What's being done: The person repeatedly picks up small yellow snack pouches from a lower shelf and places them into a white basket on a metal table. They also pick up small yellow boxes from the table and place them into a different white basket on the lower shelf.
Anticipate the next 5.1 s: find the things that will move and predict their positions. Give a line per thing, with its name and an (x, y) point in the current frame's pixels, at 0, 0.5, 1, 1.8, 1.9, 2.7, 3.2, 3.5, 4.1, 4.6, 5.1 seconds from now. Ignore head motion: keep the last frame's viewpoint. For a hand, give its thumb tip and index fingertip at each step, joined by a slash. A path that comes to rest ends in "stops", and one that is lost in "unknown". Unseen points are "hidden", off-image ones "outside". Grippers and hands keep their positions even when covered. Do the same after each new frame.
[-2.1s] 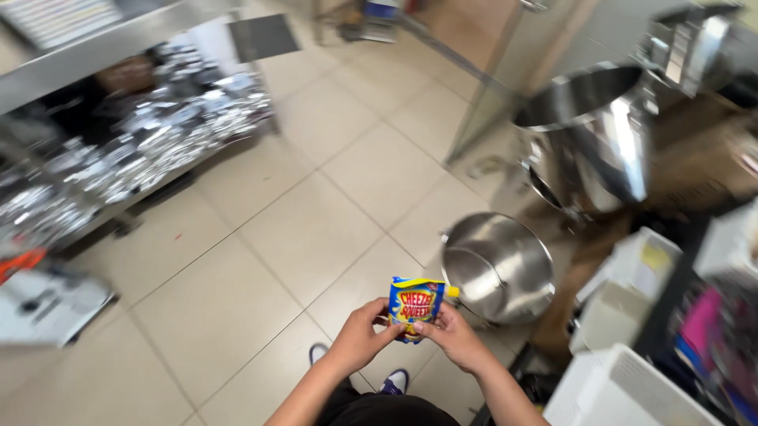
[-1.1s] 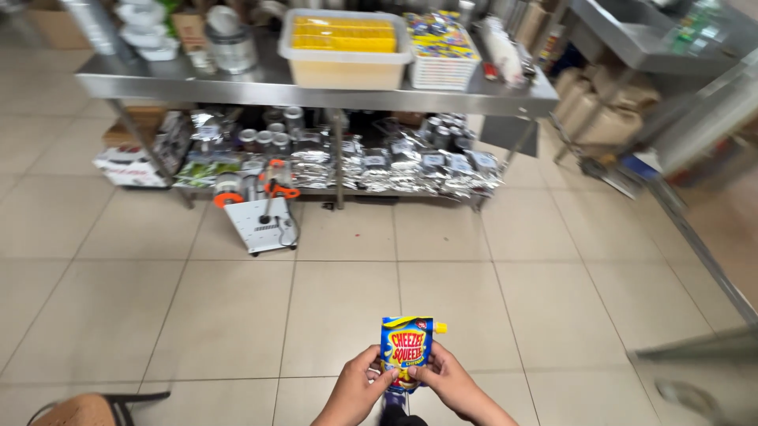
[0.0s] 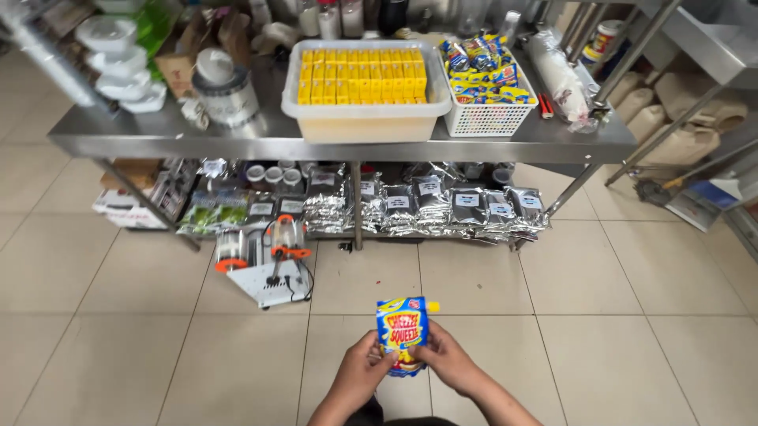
blue and yellow Cheezee Squeeze pouch: (403, 335) (408, 250) (440, 194) (461, 81) (458, 68) (439, 46) stops
left hand: (395, 352)/(394, 339) (399, 275)/(400, 269) (426, 223)/(426, 218) (450, 121)/(446, 95) (451, 110)/(450, 89) (465, 106)/(468, 89) (498, 271)/(515, 274) (508, 425)/outside outside outside outside
right hand: (412, 349)/(407, 323) (417, 282)/(419, 264) (444, 229)/(448, 214) (460, 122)/(471, 102) (459, 107)/(470, 89) (471, 152)/(485, 136) (499, 285)/(520, 284) outside outside outside unknown

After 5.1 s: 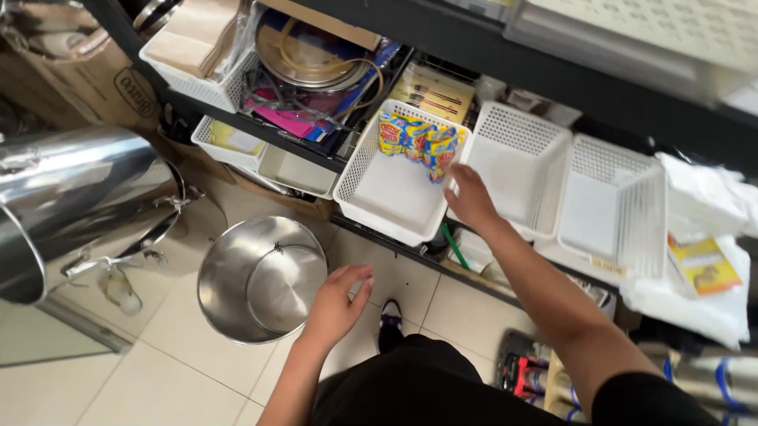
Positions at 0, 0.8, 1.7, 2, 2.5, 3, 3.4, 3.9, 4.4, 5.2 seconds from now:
blue and yellow Cheezee Squeeze pouch: (441, 154) (410, 178) outside outside outside outside outside outside hidden hidden
left hand: (371, 280)/(371, 268) (351, 303)/(346, 291) outside outside outside outside outside outside outside unknown
right hand: (448, 190)/(448, 169) (421, 163)/(423, 159) outside/(279, 422) outside outside outside outside outside outside unknown

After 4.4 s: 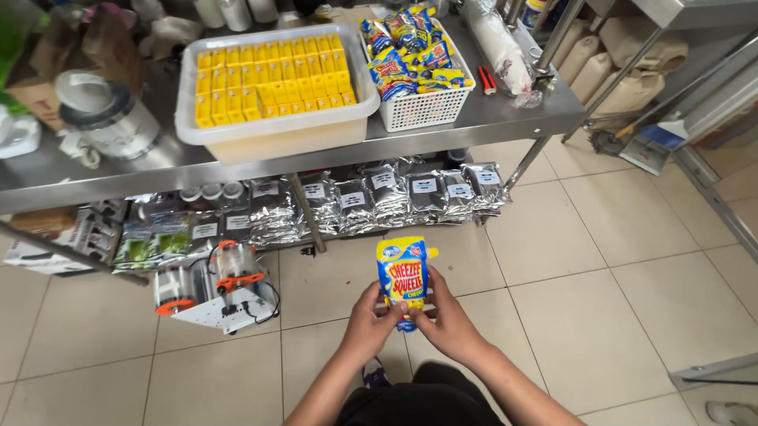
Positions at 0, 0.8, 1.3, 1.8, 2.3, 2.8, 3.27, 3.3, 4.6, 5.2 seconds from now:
blue and yellow Cheezee Squeeze pouch: (390, 71) (390, 71) (390, 71) (377, 71) (363, 56) stops
blue and yellow Cheezee Squeeze pouch: (403, 279) (426, 160) (424, 68) (406, 72) (415, 59) (378, 38) stops
left hand: (405, 305)/(400, 285) (418, 182)/(417, 174) (398, 121)/(380, 85) (410, 114)/(384, 82) (415, 101)/(391, 62) (470, 217)/(481, 209) (518, 377)/(531, 379) (526, 395)/(539, 397) outside outside
right hand: (411, 313)/(427, 266) (422, 187)/(440, 145) (422, 90)/(435, 59) (404, 87)/(412, 69) (417, 91)/(428, 63) (485, 225)/(496, 217) (529, 400)/(542, 395) (538, 421)/(552, 416) outside unknown

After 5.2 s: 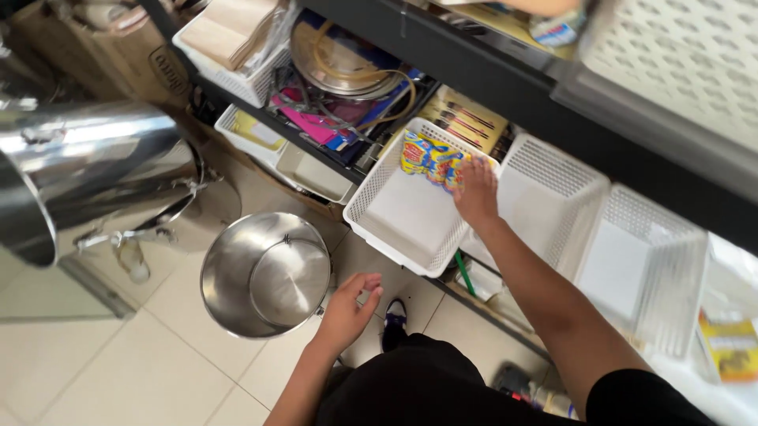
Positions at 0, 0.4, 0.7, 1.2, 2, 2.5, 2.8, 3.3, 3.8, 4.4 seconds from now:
blue and yellow Cheezee Squeeze pouch: (456, 174) (454, 177) (413, 203) (293, 399) outside outside outside outside outside outside
left hand: (380, 292)/(378, 279) (374, 295)/(371, 283) (364, 309)/(360, 297) (327, 380)/(292, 361) outside outside outside outside outside outside
right hand: (455, 188)/(465, 161) (463, 174)/(463, 171) (439, 177)/(442, 172) (309, 332)/(303, 328) outside outside outside outside outside outside

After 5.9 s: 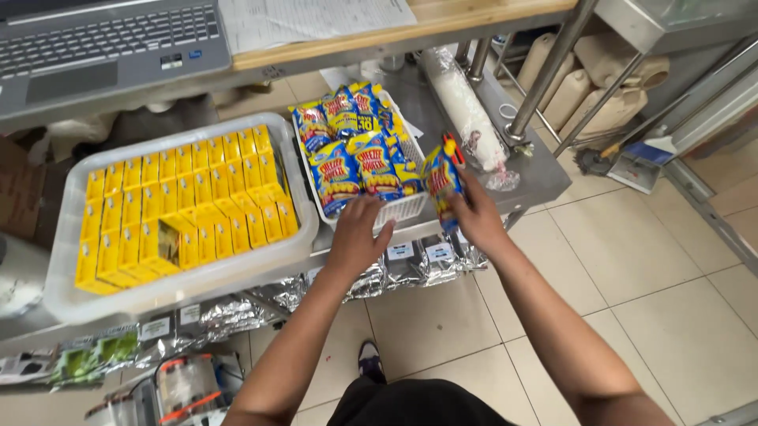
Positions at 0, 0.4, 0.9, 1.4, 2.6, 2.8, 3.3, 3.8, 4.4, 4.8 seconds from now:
blue and yellow Cheezee Squeeze pouch: (443, 183) (418, 169) (415, 161) stops
left hand: (391, 222)/(382, 202) (395, 198)/(379, 170) (386, 200)/(376, 174) (448, 394)/(465, 382) outside outside unknown
right hand: (449, 194)/(456, 168) (422, 151)/(420, 139) (431, 186)/(442, 164) (479, 421)/(487, 407) outside outside unknown

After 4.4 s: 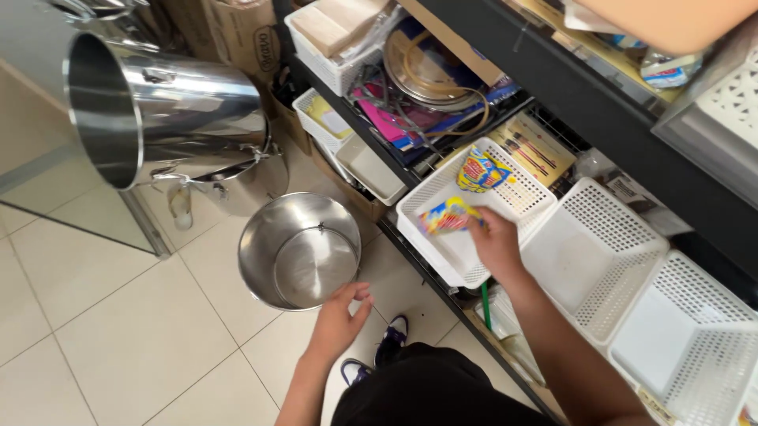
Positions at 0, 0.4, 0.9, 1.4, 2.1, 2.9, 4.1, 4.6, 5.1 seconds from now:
blue and yellow Cheezee Squeeze pouch: (448, 217) (354, 309) outside outside outside outside outside hidden hidden
left hand: (372, 301)/(367, 284) (357, 337)/(327, 301) outside outside outside outside outside unknown
right hand: (466, 218)/(466, 211) (371, 296)/(367, 294) (287, 407)/(290, 414) outside outside outside outside unknown

